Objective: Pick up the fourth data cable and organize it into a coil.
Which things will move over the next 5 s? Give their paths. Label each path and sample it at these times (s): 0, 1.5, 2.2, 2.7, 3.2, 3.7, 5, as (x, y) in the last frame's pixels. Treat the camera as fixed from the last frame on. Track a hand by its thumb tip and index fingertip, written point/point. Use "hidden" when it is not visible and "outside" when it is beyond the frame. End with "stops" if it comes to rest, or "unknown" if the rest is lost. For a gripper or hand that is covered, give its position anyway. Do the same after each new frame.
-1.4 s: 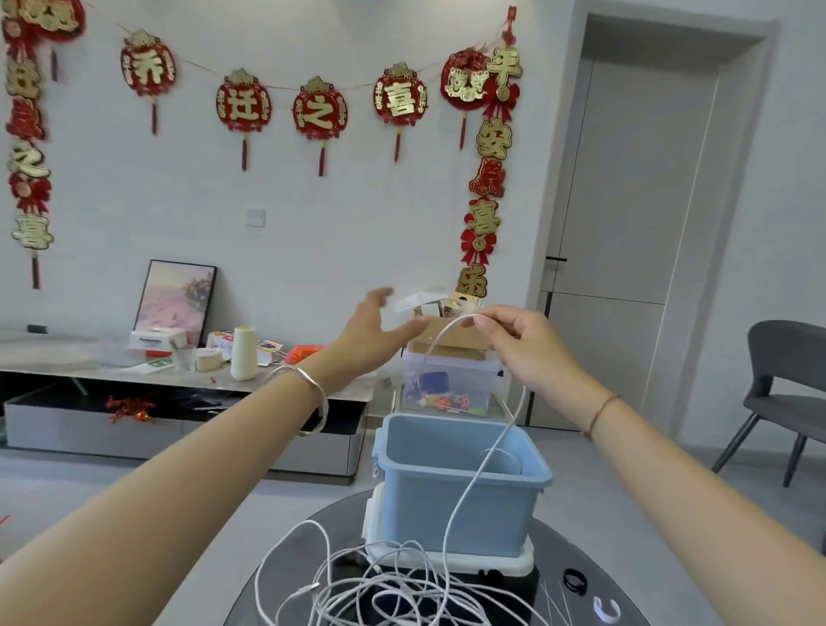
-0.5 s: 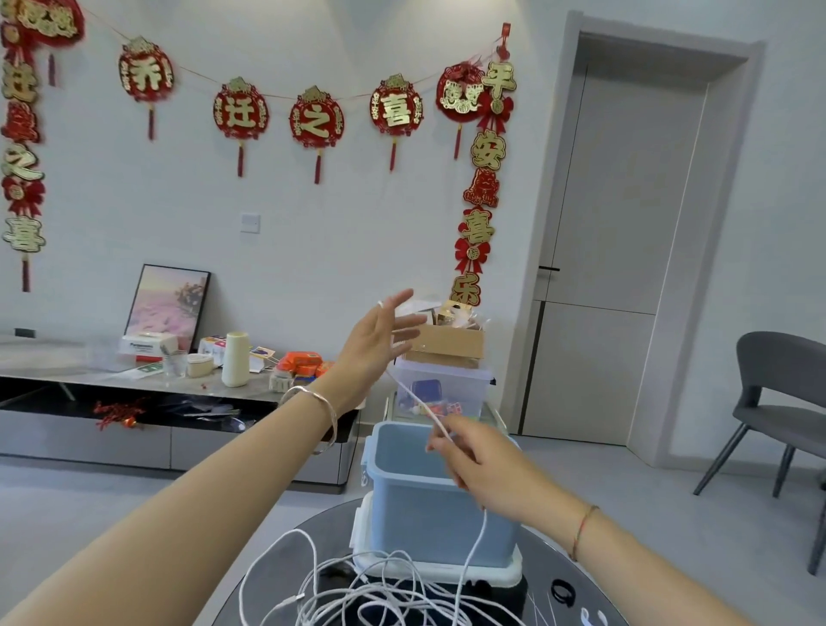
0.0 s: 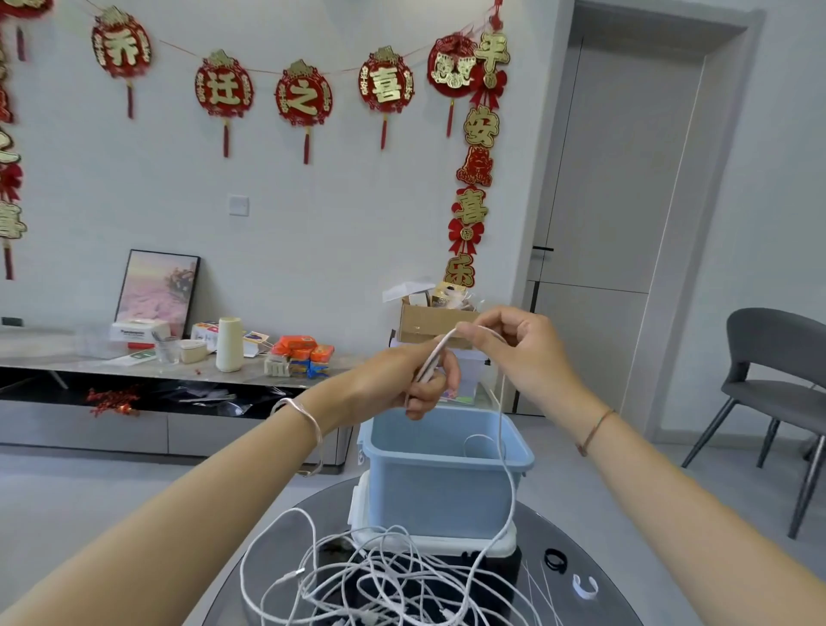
white data cable: (439, 352) (448, 326) (400, 383) (446, 340) (407, 328) (420, 376) (422, 370)
left hand: (449, 337)/(455, 388) (467, 301)/(454, 345) (391, 282)/(413, 291) (463, 311)/(476, 379) (380, 263)/(427, 258) (425, 338)/(444, 402) (426, 338)/(452, 396)
right hand: (456, 326)/(464, 336) (472, 316)/(462, 321) (413, 399)/(410, 412) (474, 313)/(483, 330) (423, 392)/(403, 385) (435, 368)/(435, 374) (445, 345)/(460, 361)

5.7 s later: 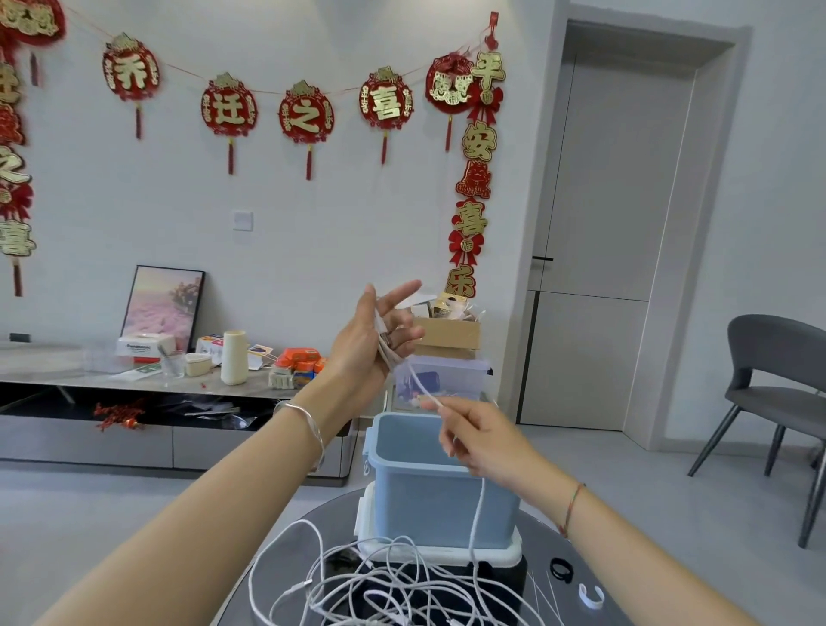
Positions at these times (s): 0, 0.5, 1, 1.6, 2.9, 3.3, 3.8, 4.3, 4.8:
white data cable: (394, 359) (433, 406) (451, 394) (383, 381) (393, 378) (407, 413) (463, 422) (390, 389) (449, 445)
left hand: (374, 283)/(421, 286) (440, 347)/(441, 400) (480, 373)/(456, 416) (363, 328)/(393, 319) (375, 323)/(417, 321) (410, 357)/(436, 390) (472, 376)/(481, 435) (365, 332)/(410, 331) (464, 400)/(477, 474)
right hand: (440, 403)/(416, 402) (444, 375)/(453, 410) (465, 338)/(476, 379) (402, 441)/(414, 465) (432, 443)/(414, 475) (431, 425)/(437, 447) (481, 368)/(481, 398) (433, 478)/(425, 509) (460, 412)/(461, 420)

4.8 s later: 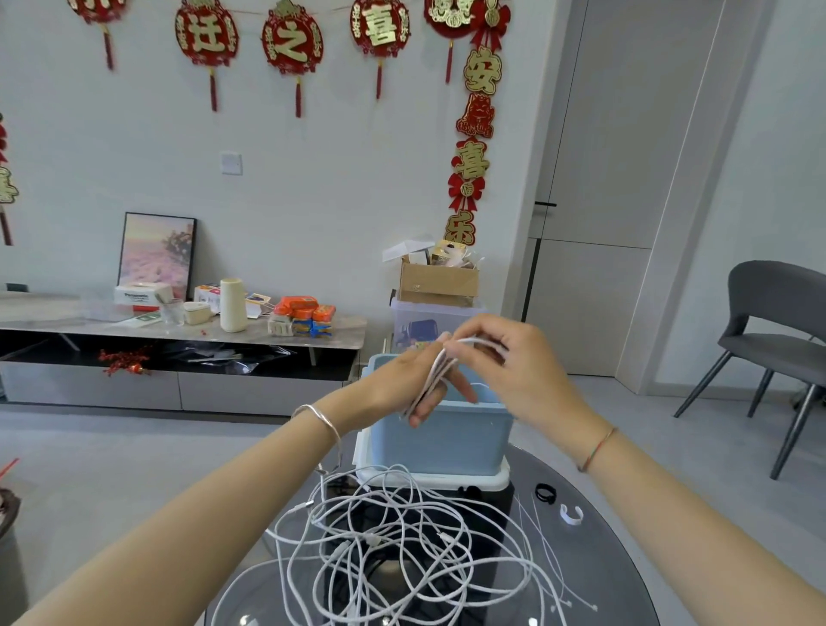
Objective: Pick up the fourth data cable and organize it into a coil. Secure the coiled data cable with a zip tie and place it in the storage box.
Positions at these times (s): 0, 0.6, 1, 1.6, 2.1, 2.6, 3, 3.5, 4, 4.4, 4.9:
white data cable: (436, 373) (444, 387) (433, 417) (488, 454) (527, 494) (533, 507) (511, 518) (447, 555) (436, 570) (429, 559) (429, 569)
white cable tie strap: (570, 516) (570, 516) (570, 516) (570, 516) (572, 514) (573, 512) (557, 497) (472, 505) (443, 518) (422, 520) (422, 517)
left hand: (452, 331)/(463, 401) (452, 339)/(407, 372) (451, 367)/(411, 397) (493, 412)/(485, 444) (528, 455)/(522, 482) (532, 469)/(529, 496) (514, 473)/(512, 499) (447, 507)/(447, 532) (440, 524)/(441, 539) (425, 507)/(436, 538) (428, 512)/(445, 541)
right hand: (447, 340)/(448, 348) (468, 352)/(464, 372) (448, 386)/(438, 410) (508, 428)/(509, 432) (557, 472)/(550, 480) (580, 518)/(565, 521) (552, 485)/(562, 483) (473, 495)/(468, 490) (447, 506)/(442, 503) (429, 533)/(443, 517) (430, 527)/(426, 524)

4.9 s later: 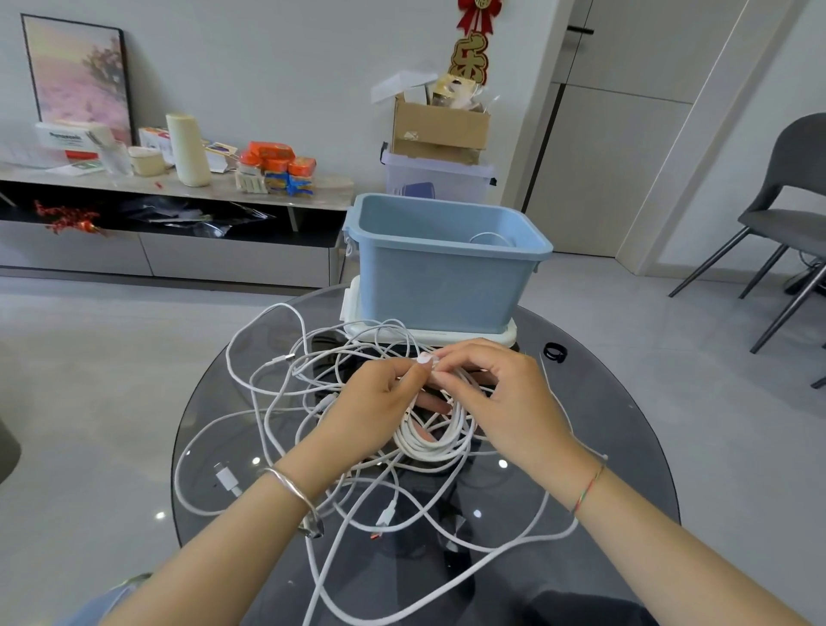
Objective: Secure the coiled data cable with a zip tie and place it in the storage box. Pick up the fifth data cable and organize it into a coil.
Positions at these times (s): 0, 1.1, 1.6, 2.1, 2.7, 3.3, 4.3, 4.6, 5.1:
white data cable: (434, 418) (443, 413) (431, 416) (466, 354) (472, 193) (397, 265) hidden hidden hidden
white cable tie strap: (427, 360) (443, 362) (434, 375) (487, 309) (493, 153) hidden hidden hidden hidden
left hand: (433, 359)/(453, 390) (442, 364)/(454, 377) (434, 369)/(452, 375) (479, 306)/(480, 326) (468, 169)/(468, 181) (366, 205)/(363, 192) (402, 311)/(389, 278) (429, 404)/(426, 379) (434, 408)/(435, 396)
right hand: (435, 374)/(430, 371) (448, 357)/(443, 354) (441, 371)/(433, 363) (471, 316)/(483, 317) (484, 172)/(494, 168) (412, 261)/(413, 255) (449, 349)/(446, 337) (468, 404)/(475, 403) (481, 388)/(484, 387)

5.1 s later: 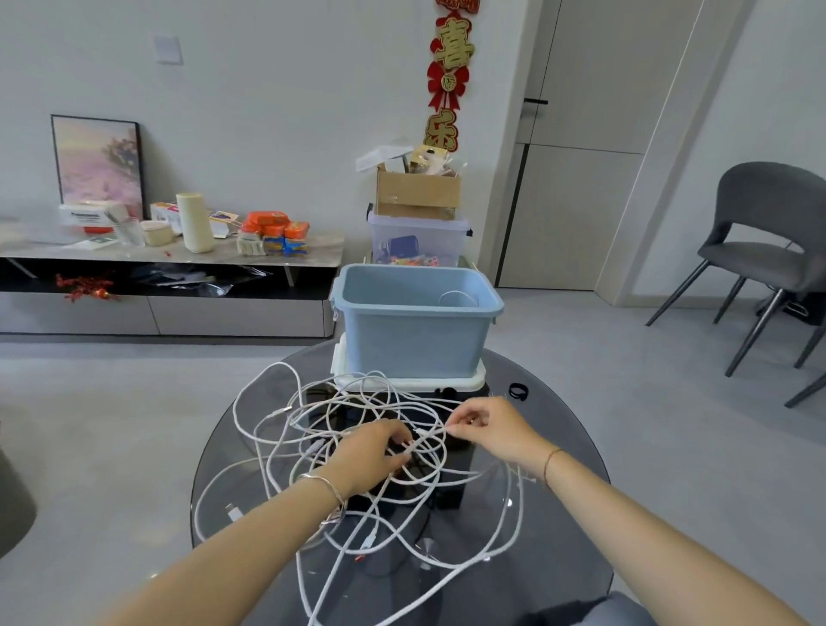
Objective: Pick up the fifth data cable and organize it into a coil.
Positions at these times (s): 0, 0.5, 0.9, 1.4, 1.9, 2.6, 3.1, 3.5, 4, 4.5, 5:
white data cable: (429, 435) (419, 370) (359, 333) (366, 318) (340, 313) (435, 212) (370, 229) (413, 193) (371, 213) (379, 226) (404, 179)
left hand: (409, 448)/(410, 438) (408, 384)/(419, 406) (378, 279)/(390, 287) (364, 274)/(390, 293) (367, 271)/(388, 287) (410, 141)/(449, 152) (364, 116)/(400, 150) (424, 183)/(436, 239) (358, 118)/(405, 133) (385, 189)/(416, 248) (415, 132)/(444, 182)
right hand: (445, 429)/(446, 428) (478, 347)/(475, 350) (414, 324)/(416, 332) (361, 320)/(358, 321) (397, 252)/(382, 223) (443, 230)/(424, 243) (393, 231)/(403, 257) (442, 166)/(449, 172) (388, 258)/(364, 250) (394, 207)/(400, 222) (434, 163)/(424, 177)

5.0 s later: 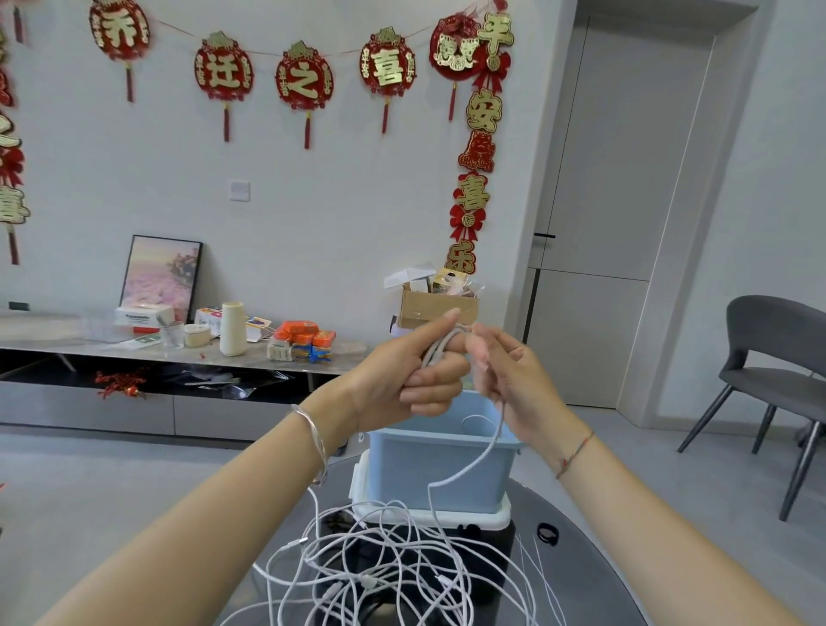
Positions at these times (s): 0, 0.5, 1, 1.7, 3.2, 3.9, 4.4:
white data cable: (448, 342) (395, 388) (442, 388) (388, 399) (392, 413) (439, 392) (377, 412)
left hand: (461, 311)/(487, 358) (392, 302)/(429, 333) (459, 354)/(466, 427) (371, 298)/(408, 323) (391, 331)/(411, 377) (441, 329)/(432, 363) (366, 322)/(391, 353)
right hand: (471, 324)/(463, 336) (407, 440)/(384, 424) (466, 347)/(471, 361) (414, 443)/(391, 433) (406, 432)/(408, 438) (455, 372)/(460, 398) (411, 464)/(394, 475)

